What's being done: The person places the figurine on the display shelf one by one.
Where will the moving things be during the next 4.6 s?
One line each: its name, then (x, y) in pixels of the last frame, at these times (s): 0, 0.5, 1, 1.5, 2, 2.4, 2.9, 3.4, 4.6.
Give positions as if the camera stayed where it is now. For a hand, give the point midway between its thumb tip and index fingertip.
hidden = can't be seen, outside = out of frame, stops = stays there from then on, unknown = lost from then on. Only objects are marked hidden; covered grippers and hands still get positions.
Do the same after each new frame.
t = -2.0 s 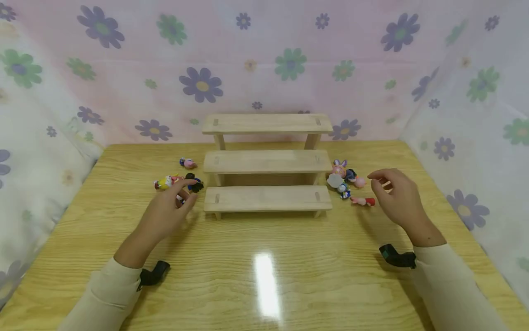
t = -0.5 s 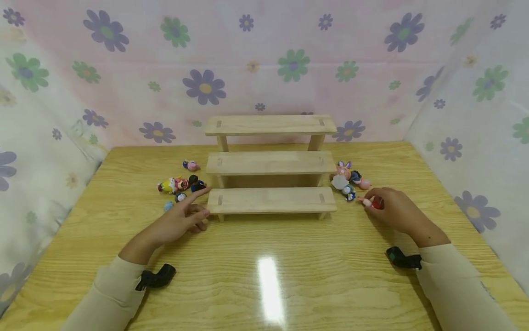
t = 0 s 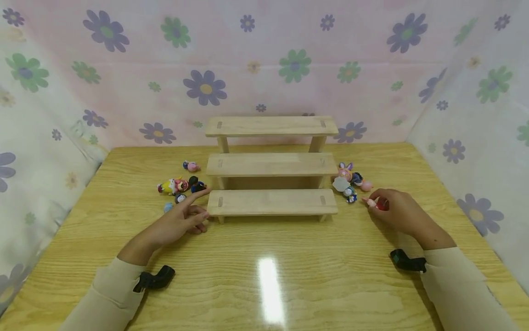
pink and red Piglet figurine: (375, 204) (379, 194) (356, 175) (335, 165) (314, 159) (292, 159) (270, 161) (253, 158) (226, 156)
right hand: (374, 206) (376, 192) (358, 173) (336, 166) (317, 160) (294, 160) (269, 160) (253, 159) (225, 155)

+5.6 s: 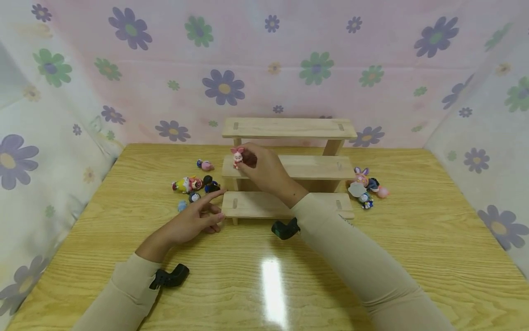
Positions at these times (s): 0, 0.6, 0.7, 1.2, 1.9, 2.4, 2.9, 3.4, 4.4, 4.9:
purple rabbit sundae figurine: (360, 182) (360, 182) (360, 182) (360, 182) (360, 182) (360, 182) (360, 182) (360, 183) (363, 180) (370, 163)
right hand: (239, 158) (251, 153) (256, 154) (292, 165) (341, 164) (369, 154) (362, 169) (356, 180) (358, 176) (369, 159)

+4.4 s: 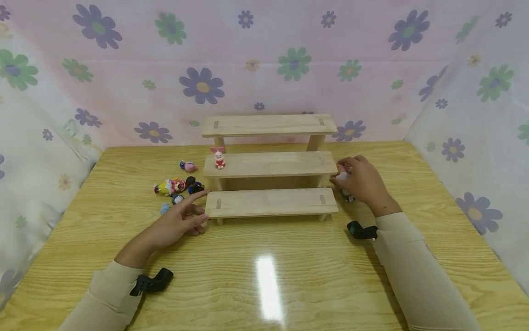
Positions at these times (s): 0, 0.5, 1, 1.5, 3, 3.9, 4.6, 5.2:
purple rabbit sundae figurine: (343, 175) (349, 157) (350, 150) (355, 142) (282, 140) (248, 149) (246, 152) (244, 151)
right hand: (341, 171) (351, 154) (361, 144) (364, 137) (284, 134) (246, 145) (243, 149) (244, 151)

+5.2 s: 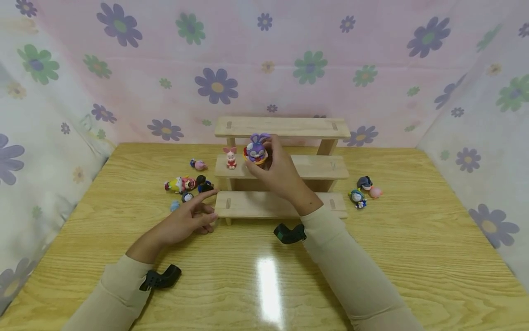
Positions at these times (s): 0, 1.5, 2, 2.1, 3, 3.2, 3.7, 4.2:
dark blue shark figurine: (365, 184) (365, 184) (365, 184) (365, 184) (366, 183) (366, 182) (369, 174) (369, 163)
right hand: (257, 152) (357, 160) (374, 169) (374, 171) (367, 182) (367, 181) (370, 172) (371, 158)

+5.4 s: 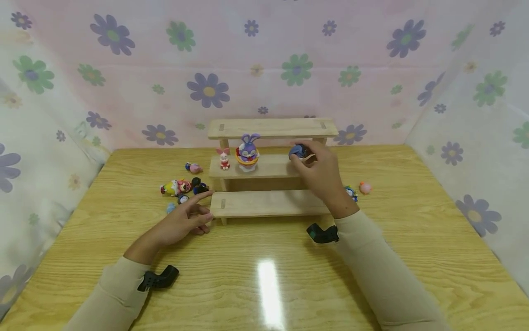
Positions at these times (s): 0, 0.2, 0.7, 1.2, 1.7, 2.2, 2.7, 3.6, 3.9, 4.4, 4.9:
dark blue shark figurine: (298, 152) (291, 154) (280, 162) (274, 162) stops
right hand: (298, 148) (291, 150) (279, 160) (275, 161) (274, 161) (282, 163) (313, 175) (370, 168) (374, 173) (368, 180) (368, 182)

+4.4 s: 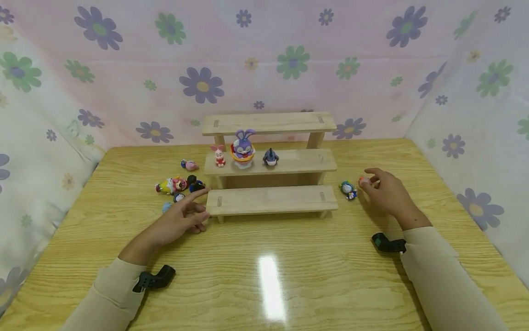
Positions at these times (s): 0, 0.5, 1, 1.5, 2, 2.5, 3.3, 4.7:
round pink figurine: (364, 182) (364, 183) (363, 183) (361, 183) (359, 184) (359, 173) (330, 157) (290, 157)
right hand: (368, 175) (368, 178) (364, 179) (363, 180) (362, 180) (362, 167) (333, 154) (295, 154)

